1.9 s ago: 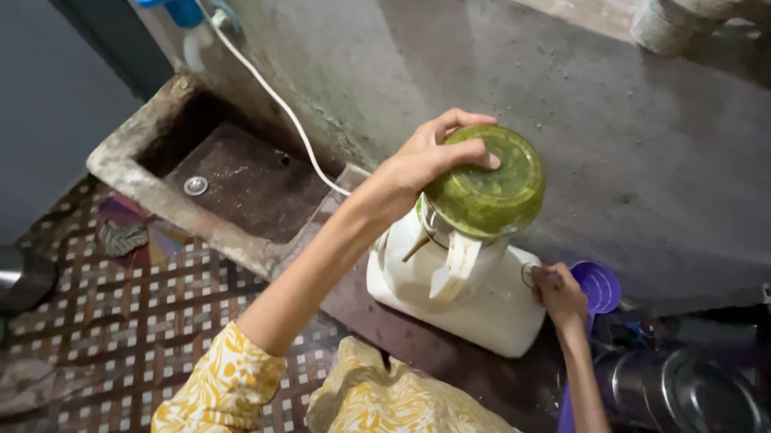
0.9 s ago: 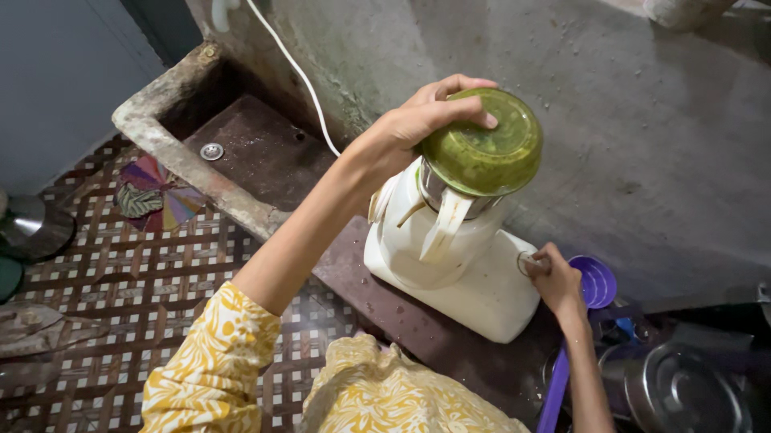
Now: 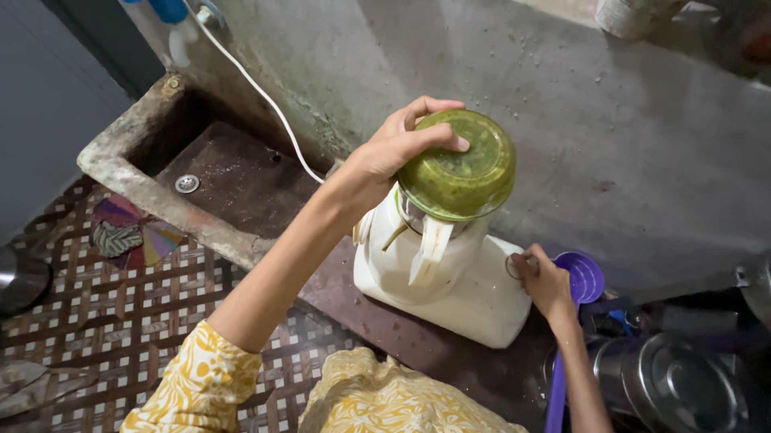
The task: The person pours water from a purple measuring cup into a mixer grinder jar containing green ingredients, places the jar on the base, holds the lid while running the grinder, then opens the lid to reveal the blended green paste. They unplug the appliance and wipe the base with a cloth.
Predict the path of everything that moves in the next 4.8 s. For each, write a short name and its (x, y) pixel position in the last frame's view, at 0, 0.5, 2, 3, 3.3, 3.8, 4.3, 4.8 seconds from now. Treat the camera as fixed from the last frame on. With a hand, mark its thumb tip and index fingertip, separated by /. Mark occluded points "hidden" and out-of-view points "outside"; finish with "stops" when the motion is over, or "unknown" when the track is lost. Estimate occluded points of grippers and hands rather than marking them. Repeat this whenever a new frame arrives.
right hand: (515, 259)/(522, 261) (514, 267)/(523, 261) (523, 274)/(517, 257) (526, 278)/(517, 251) (526, 280)/(515, 249) (516, 257)/(515, 258) (521, 228)/(513, 213) (450, 181)/(501, 120)

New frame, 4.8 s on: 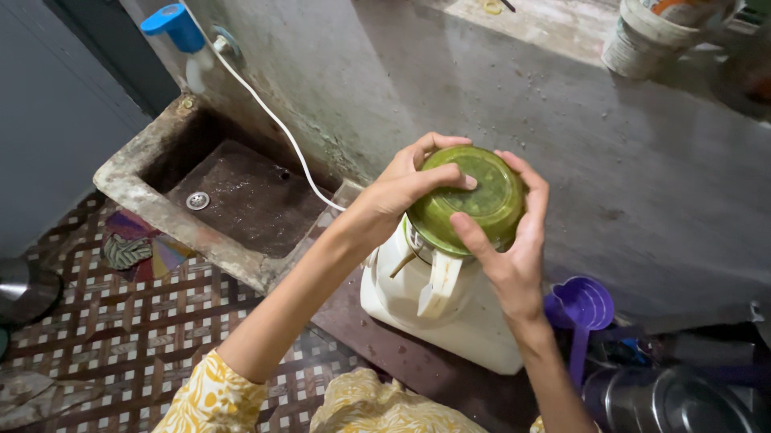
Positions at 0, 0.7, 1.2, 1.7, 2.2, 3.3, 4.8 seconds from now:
green-stained clear jar lid: (467, 200) (464, 197) (463, 198) (462, 199) (458, 194) (492, 163) (574, 142)
steel mixer jar with white handle: (448, 247) (448, 247) (448, 247) (448, 247) (448, 247) (453, 212) (479, 193)
left hand: (463, 178)/(466, 147) (461, 177)/(465, 147) (458, 182)/(461, 149) (456, 181)/(461, 149) (452, 174)/(455, 146) (415, 262)/(461, 158) (468, 242)/(460, 135)
right hand: (461, 220)/(511, 158) (457, 219)/(510, 161) (457, 222)/(508, 162) (457, 222)/(507, 163) (452, 218)/(506, 158) (499, 188)/(519, 133) (667, 131)/(605, 100)

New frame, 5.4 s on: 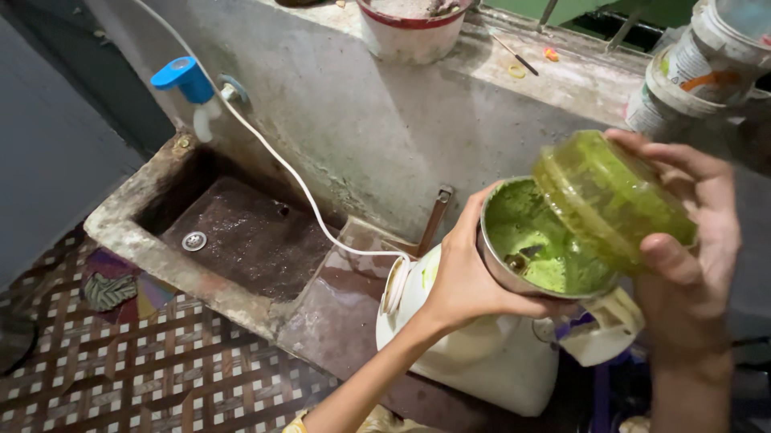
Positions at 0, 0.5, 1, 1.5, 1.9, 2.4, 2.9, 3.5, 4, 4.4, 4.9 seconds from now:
green-stained clear jar lid: (612, 200) (569, 228) (512, 234) (497, 244) (492, 252) (491, 252) (494, 249) (504, 238) (326, 252) (299, 265) (311, 283)
steel mixer jar with white handle: (548, 244) (516, 255) (486, 260) (482, 267) (480, 276) (480, 278) (487, 276) (499, 267) (340, 268) (313, 278) (324, 297)
left hand: (557, 305)/(510, 189) (549, 304)/(480, 185) (517, 306)/(451, 189) (483, 305)/(471, 201) (459, 308)/(495, 213) (458, 309)/(496, 215) (479, 309)/(470, 205) (490, 316)/(467, 182) (321, 308)/(316, 204) (292, 306)/(299, 233) (298, 318)/(314, 256)
right hand: (649, 242)/(657, 157) (550, 277)/(599, 177) (493, 285)/(535, 189) (482, 274)/(511, 210) (462, 283)/(518, 221) (464, 284)/(518, 224) (498, 299)/(512, 219) (503, 308)/(525, 202) (308, 318)/(332, 199) (276, 305)/(308, 230) (287, 312)/(327, 256)

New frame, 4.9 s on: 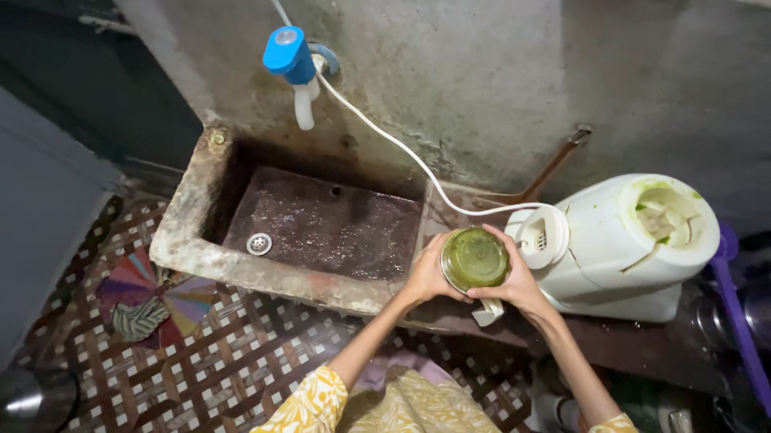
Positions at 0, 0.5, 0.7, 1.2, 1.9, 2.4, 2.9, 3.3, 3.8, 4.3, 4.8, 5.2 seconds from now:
green-stained clear jar lid: (475, 259) (474, 249) (461, 245) (461, 245) (461, 245) (461, 245) (461, 245) (461, 245) (461, 245) (461, 245) (461, 245) hidden
left hand: (470, 298)/(462, 230) (457, 283)/(454, 217) (358, 169)/(355, 152) outside (304, 132)/(329, 126) (295, 122)/(306, 128) (309, 45)/(280, 17) (269, 75)/(282, 58) (263, 164)/(271, 129) (247, 176)/(258, 155) (150, 14)/(129, 3) outside
right hand: (469, 295)/(485, 227) (464, 280)/(492, 215) (451, 224)/(469, 178) (259, 54)/(275, 17) (325, 83)/(329, 72) (331, 153)/(328, 153) (320, 145)/(332, 135) (318, 191)/(324, 170) (288, 170)/(300, 136) (240, 181)/(245, 145) (143, 15)/outside outside

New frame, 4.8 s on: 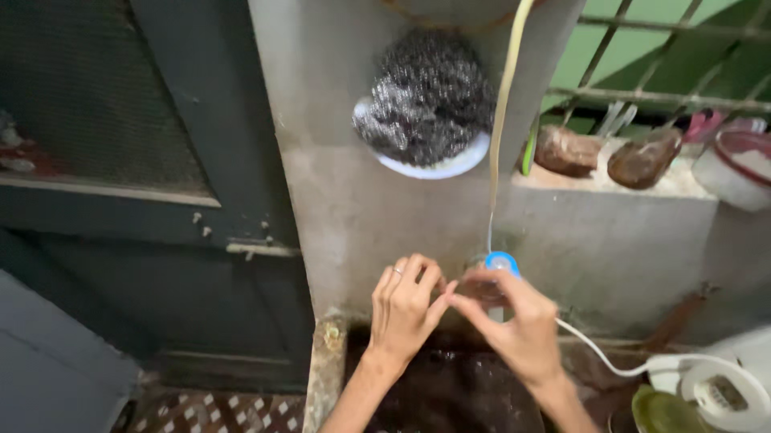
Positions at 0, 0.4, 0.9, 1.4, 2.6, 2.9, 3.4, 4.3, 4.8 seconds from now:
left hand: (451, 284)/(438, 280) (477, 146)/(492, 116) outside outside outside outside outside outside outside
right hand: (467, 293)/(480, 280) outside outside outside outside outside outside outside outside

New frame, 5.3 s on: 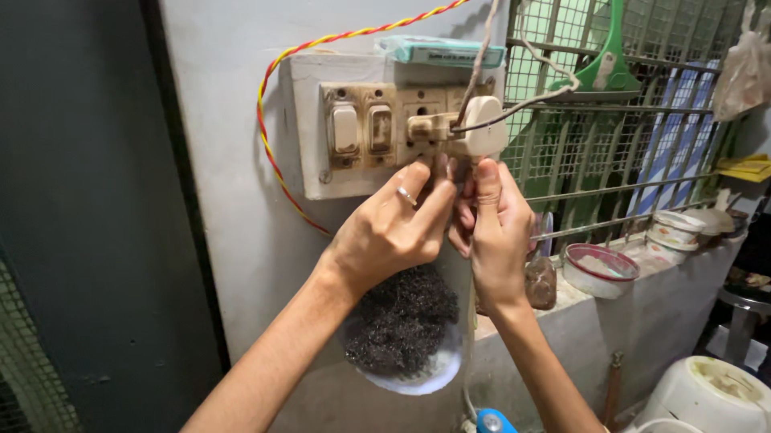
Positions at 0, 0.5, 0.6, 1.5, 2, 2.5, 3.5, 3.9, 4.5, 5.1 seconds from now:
green-stained clear jar lid: hidden hidden hidden hidden hidden outside outside outside (580, 420) (562, 419)
steel mixer jar with white handle: hidden hidden hidden hidden hidden outside outside outside outside (580, 429)
white power plug with cord: (483, 126) (481, 131) (479, 125) (485, 121) (677, 255) outside outside outside outside outside
left hand: (425, 206)/(440, 175) (425, 209)/(441, 173) (422, 207)/(438, 173) (414, 204)/(433, 170) (498, 237)/(506, 229) outside outside/(614, 419) outside/(627, 426) outside/(562, 389) outside/(540, 395)
right hand: (490, 165)/(460, 189) (494, 168)/(467, 194) (498, 168)/(473, 194) (512, 164)/(478, 189) (694, 300)/(644, 315) outside outside outside outside outside

